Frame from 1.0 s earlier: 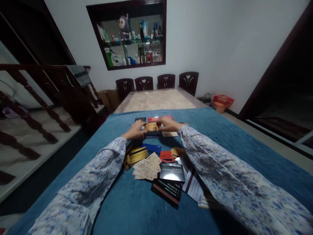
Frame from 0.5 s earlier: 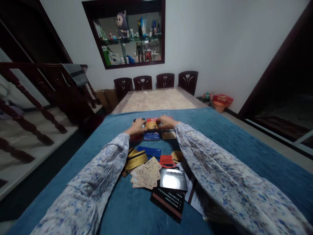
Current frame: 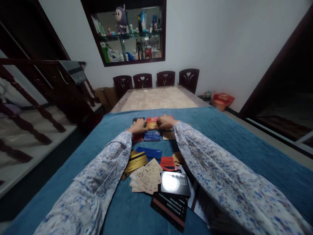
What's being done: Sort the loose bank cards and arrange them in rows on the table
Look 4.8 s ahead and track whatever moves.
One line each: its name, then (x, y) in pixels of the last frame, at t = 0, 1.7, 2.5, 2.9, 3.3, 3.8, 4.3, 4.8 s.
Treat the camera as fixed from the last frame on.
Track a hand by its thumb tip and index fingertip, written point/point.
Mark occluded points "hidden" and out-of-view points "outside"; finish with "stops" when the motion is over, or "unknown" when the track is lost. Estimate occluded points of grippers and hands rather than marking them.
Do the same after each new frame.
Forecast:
left hand: (146, 130)/(147, 125) (145, 130)/(147, 128) (144, 129)/(148, 128) (141, 135)/(144, 135) (136, 142)/(141, 142) (128, 151)/(132, 152) (129, 163)/(132, 159) (131, 169)/(135, 158)

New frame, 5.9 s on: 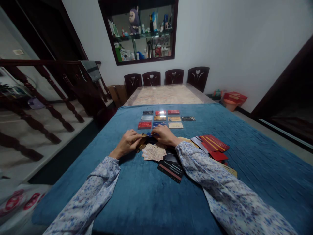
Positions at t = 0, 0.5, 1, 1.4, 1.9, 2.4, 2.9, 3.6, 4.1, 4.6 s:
left hand: (140, 138)/(144, 139) (139, 137)/(143, 136) (139, 135)/(142, 134) (141, 135)/(143, 133) (138, 133)/(140, 132) (138, 136)/(142, 128) (140, 138)/(145, 130) stops
right hand: (154, 136)/(151, 136) (152, 132)/(150, 131) (149, 130)/(147, 130) (146, 132)/(144, 131) (150, 132)/(148, 132) (152, 132)/(149, 130) (154, 134)/(149, 130) (153, 137)/(150, 129) (154, 138)/(151, 127) (154, 138)/(153, 130)

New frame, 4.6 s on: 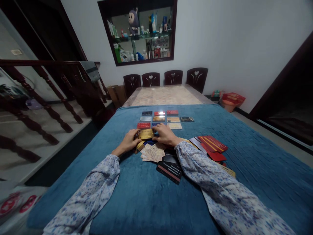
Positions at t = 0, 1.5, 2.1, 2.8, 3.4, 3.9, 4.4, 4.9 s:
gold card with black stripe: (146, 134) (158, 120) stops
left hand: (139, 139)/(142, 131) (152, 125)/(154, 120) (153, 122)/(155, 117) (153, 122)/(155, 118) (153, 122)/(154, 119) (153, 122)/(154, 119) (153, 122)/(154, 119) (153, 121)/(154, 116)
right hand: (153, 139)/(152, 131) (164, 126)/(164, 122) (165, 122)/(164, 118) (165, 122)/(165, 119) (164, 124)/(163, 121) (164, 123)/(163, 121) (164, 123)/(164, 121) (163, 122)/(163, 118)

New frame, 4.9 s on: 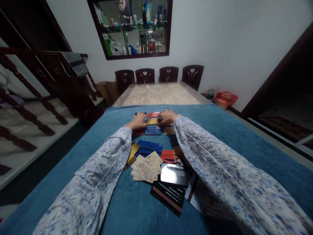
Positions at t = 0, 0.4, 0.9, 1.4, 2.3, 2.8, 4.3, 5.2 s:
beige printed card: (151, 165) (151, 165) (151, 165) (151, 165) (147, 165) (148, 164) (150, 151) (150, 145)
left hand: (147, 125)/(149, 118) (144, 127)/(147, 121) (141, 134)/(144, 129) (137, 148)/(140, 143) (137, 167)/(143, 164) (145, 163)/(148, 160) (139, 153)/(146, 149) (140, 148)/(146, 140)
right hand: (158, 125)/(159, 120) (158, 124)/(157, 121) (158, 132)/(156, 129) (156, 145)/(153, 142) (153, 164)/(149, 157) (152, 169)/(153, 160) (159, 147)/(157, 151) (161, 142)/(154, 136)

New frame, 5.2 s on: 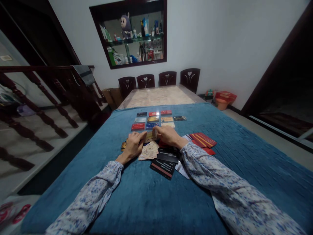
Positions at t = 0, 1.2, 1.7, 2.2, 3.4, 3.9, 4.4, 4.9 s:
beige printed card: (150, 136) (150, 135) (153, 135) (159, 131) (167, 124) stops
left hand: (142, 139)/(147, 133) (144, 141)/(145, 132) (147, 141)/(150, 132) (152, 136)/(155, 129) (161, 128)/(162, 128) (160, 128)/(161, 129) (161, 127)/(161, 128) (162, 127)/(163, 127)
right hand: (159, 134)/(153, 130) (159, 137)/(155, 132) (163, 137)/(159, 133) (168, 135)/(165, 131) (175, 127)/(173, 126) (174, 128)/(173, 126) unknown

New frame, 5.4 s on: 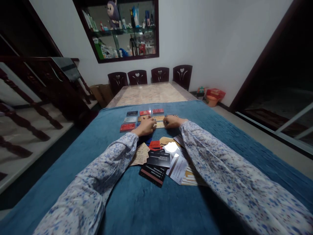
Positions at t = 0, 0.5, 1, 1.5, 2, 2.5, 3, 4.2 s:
left hand: (155, 126)/(156, 127) (147, 130)/(151, 132) (137, 140)/(141, 140) (130, 150)/(133, 150) (132, 162)/(135, 156) (133, 162)/(135, 158) (132, 161)/(135, 159) (133, 160)/(132, 162)
right hand: (166, 128)/(164, 126) (165, 124)/(163, 125) (155, 130)/(154, 132) (147, 144)/(144, 145) (142, 163)/(141, 155) (142, 164)/(143, 156) (143, 160)/(145, 156) (144, 158)/(143, 156)

